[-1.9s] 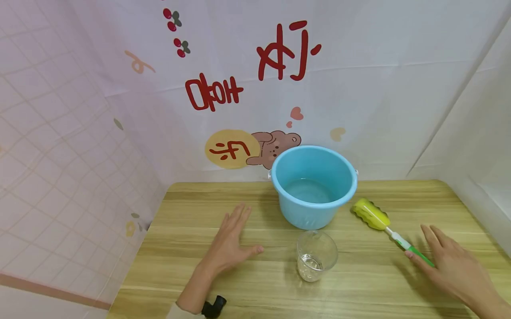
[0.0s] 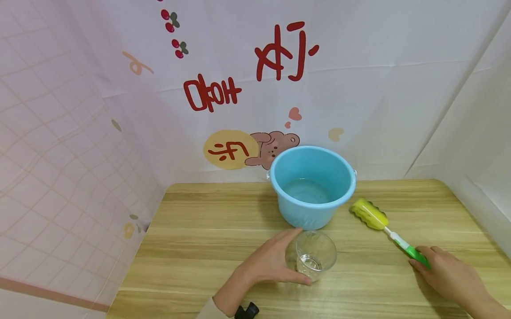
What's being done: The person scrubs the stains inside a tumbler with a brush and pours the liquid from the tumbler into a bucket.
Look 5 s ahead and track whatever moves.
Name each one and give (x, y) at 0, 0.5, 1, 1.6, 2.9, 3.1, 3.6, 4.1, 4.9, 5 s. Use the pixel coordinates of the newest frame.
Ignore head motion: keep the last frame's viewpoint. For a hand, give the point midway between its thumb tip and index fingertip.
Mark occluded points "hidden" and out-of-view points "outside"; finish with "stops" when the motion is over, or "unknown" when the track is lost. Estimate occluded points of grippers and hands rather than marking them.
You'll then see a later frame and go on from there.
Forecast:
yellow sponge brush with green and white handle: (392, 234) (393, 234) (394, 233) (403, 228) (422, 210) (421, 210) (412, 209) (399, 212) (381, 225) (378, 227)
left hand: (309, 254) (317, 258) stops
right hand: (417, 261) (421, 260) (421, 255) (427, 253) (451, 242) (451, 239) (449, 232) (442, 228) (429, 229) (428, 230)

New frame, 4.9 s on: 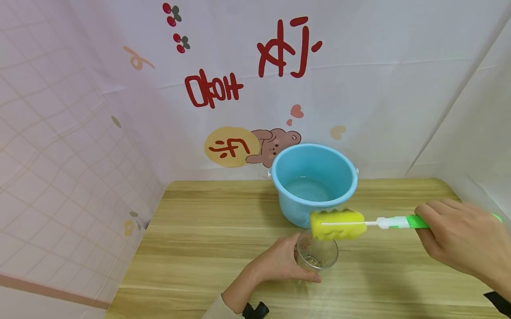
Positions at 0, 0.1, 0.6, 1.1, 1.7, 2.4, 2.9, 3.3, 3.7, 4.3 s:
yellow sponge brush with green and white handle: (384, 222) (382, 224) (369, 230) (349, 229) (334, 233) (323, 242) (318, 241) (321, 241) (325, 244) (318, 245)
right hand: (433, 226) (433, 226) (418, 222) (392, 213) (367, 212) (347, 223) (338, 223) (344, 219) (350, 225) (341, 227)

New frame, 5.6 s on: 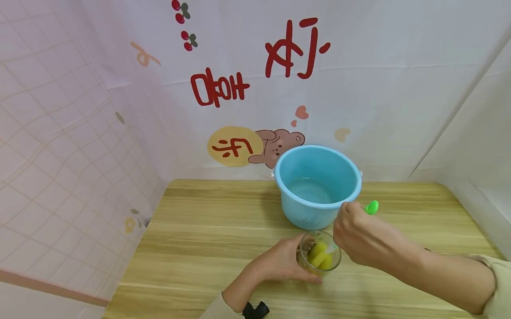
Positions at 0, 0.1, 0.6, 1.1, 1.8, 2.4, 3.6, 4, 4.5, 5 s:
yellow sponge brush with green and white handle: (333, 245) (332, 244) (326, 242) (328, 238) (336, 244) (328, 241) (337, 238) (337, 242) (329, 233) (337, 231)
right hand: (362, 224) (361, 225) (352, 221) (355, 214) (370, 219) (361, 215) (379, 216) (379, 218) (365, 209) (374, 211)

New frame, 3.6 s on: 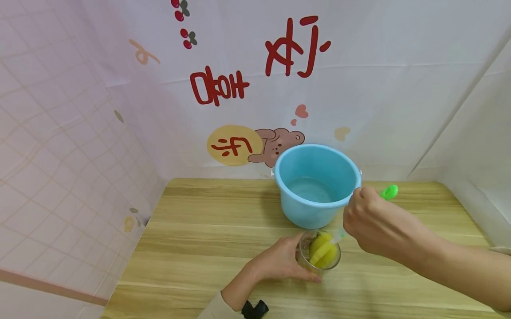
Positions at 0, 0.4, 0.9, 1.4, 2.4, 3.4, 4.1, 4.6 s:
yellow sponge brush with green and white handle: (338, 237) (338, 242) (330, 233) (338, 231) (344, 236) (337, 230) (349, 230) (355, 236)
right hand: (380, 215) (380, 217) (366, 208) (375, 210) (389, 214) (381, 207) (396, 213) (404, 217)

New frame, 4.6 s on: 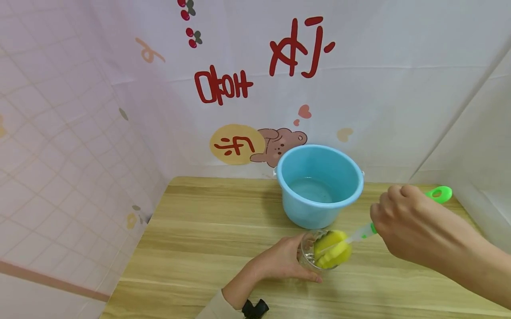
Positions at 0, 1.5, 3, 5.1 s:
yellow sponge brush with green and white handle: (358, 236) (363, 226) (388, 235) hidden
right hand: (407, 217) (416, 214) (438, 229) unknown

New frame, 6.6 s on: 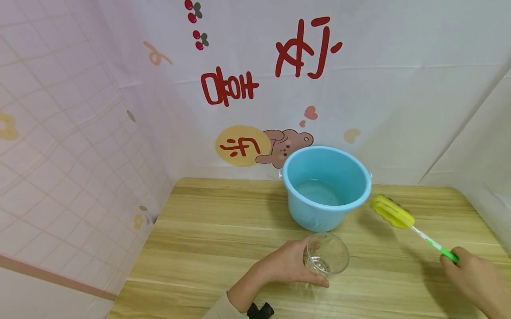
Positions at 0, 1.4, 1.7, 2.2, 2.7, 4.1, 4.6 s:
yellow sponge brush with green and white handle: (422, 236) (416, 241) (416, 241) (415, 244) stops
right hand: (454, 262) (444, 267) (443, 268) (441, 269) (439, 257) (401, 211) (384, 202)

